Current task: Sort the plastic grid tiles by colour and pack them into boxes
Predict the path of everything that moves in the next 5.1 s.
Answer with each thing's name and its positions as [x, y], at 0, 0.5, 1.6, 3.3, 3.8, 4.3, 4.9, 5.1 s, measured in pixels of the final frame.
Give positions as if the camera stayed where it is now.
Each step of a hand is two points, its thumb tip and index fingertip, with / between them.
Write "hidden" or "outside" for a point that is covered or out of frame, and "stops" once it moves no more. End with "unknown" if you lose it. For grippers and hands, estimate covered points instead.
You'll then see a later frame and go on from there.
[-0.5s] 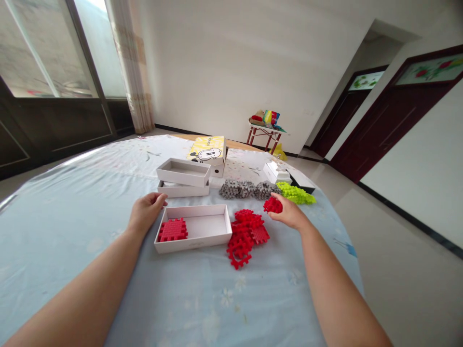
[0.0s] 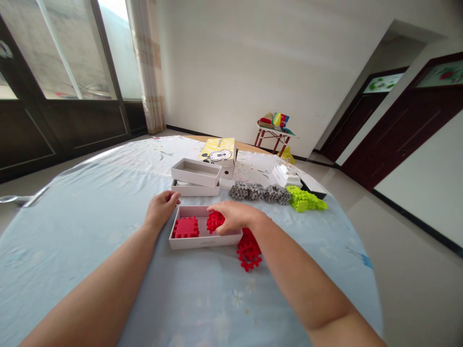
red plastic grid tile: hidden hidden hidden hidden [258, 205] [208, 226] stops
right hand: [218, 234]/[204, 213] [215, 227]/[207, 209] [261, 212]/[257, 203] unknown

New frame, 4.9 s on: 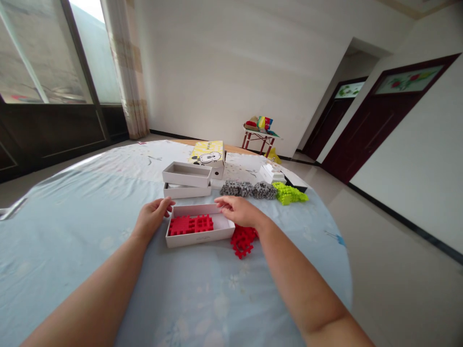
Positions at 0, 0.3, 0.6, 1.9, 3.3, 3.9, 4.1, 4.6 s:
red tile with round hole: hidden hidden hidden hidden [252, 206] [259, 208] [259, 208] [266, 207]
right hand: [225, 213]/[214, 203] [243, 221]/[240, 207] [238, 250]/[231, 219] [267, 228]/[269, 210] [254, 212]/[260, 210] [265, 216]/[259, 207] [265, 217]/[256, 203] [268, 216]/[262, 203]

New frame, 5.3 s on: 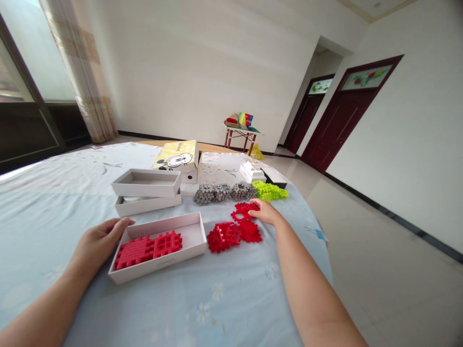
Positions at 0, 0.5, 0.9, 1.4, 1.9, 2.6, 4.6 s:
solid red plastic tile: [247, 207] [241, 205] [251, 203] [252, 208] [254, 200] [194, 230] [191, 242]
red tile with round hole: [242, 216] [242, 216] [242, 216] [242, 216] [242, 216] hidden [241, 206]
right hand: [249, 211]/[249, 199] [239, 210]/[241, 197] [249, 208]/[251, 194] [252, 215]/[251, 199] [250, 206]/[256, 187] [197, 243]/[177, 219] [239, 212]/[242, 198]

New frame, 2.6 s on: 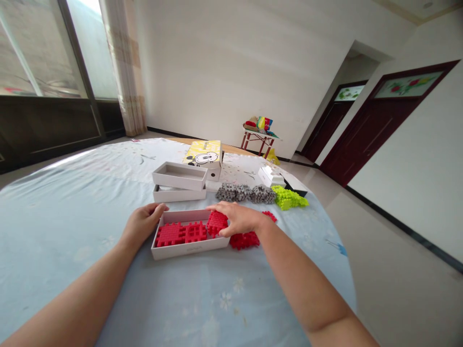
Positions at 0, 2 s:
solid red plastic tile: [217, 223] [213, 234]
right hand: [222, 235]/[206, 210] [258, 213]/[262, 200]

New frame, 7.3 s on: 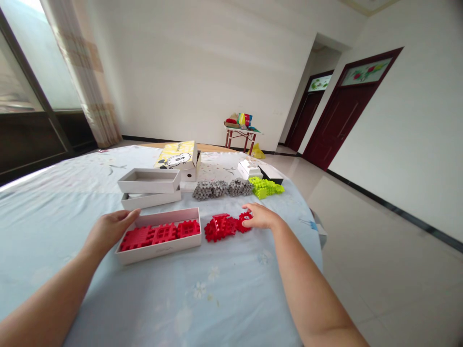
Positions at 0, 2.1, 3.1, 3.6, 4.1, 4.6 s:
red plastic grid tile: [245, 222] [246, 210] [241, 207] [245, 205] [217, 212] [217, 212]
left hand: [141, 215]/[137, 220] [143, 206]/[146, 213] [143, 207]/[146, 213] unknown
right hand: [243, 227]/[241, 209] [245, 217]/[244, 200] [241, 209]/[238, 207] [245, 204]/[244, 199] [213, 217]/[215, 216] [218, 217]/[213, 212]

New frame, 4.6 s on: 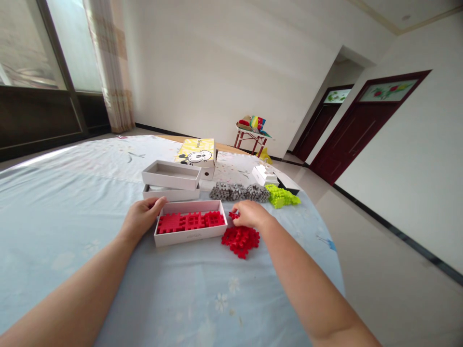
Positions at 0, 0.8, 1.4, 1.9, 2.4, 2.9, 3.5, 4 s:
red plastic grid tile: [234, 215] [205, 196] [179, 208] [175, 208] stops
red plastic grid tile: hidden hidden hidden hidden hidden [239, 236] [242, 215] [251, 211]
left hand: [166, 200]/[166, 207] [162, 197]/[167, 205] [158, 194]/[166, 205] [158, 194]/[166, 204] [163, 196]/[166, 204] stops
right hand: [238, 222]/[233, 216] [209, 199]/[203, 190] [188, 207]/[183, 205] [179, 211]/[177, 204] [219, 195]/[213, 190] [242, 257]/[231, 233] [245, 215]/[242, 206] [254, 213]/[251, 211]

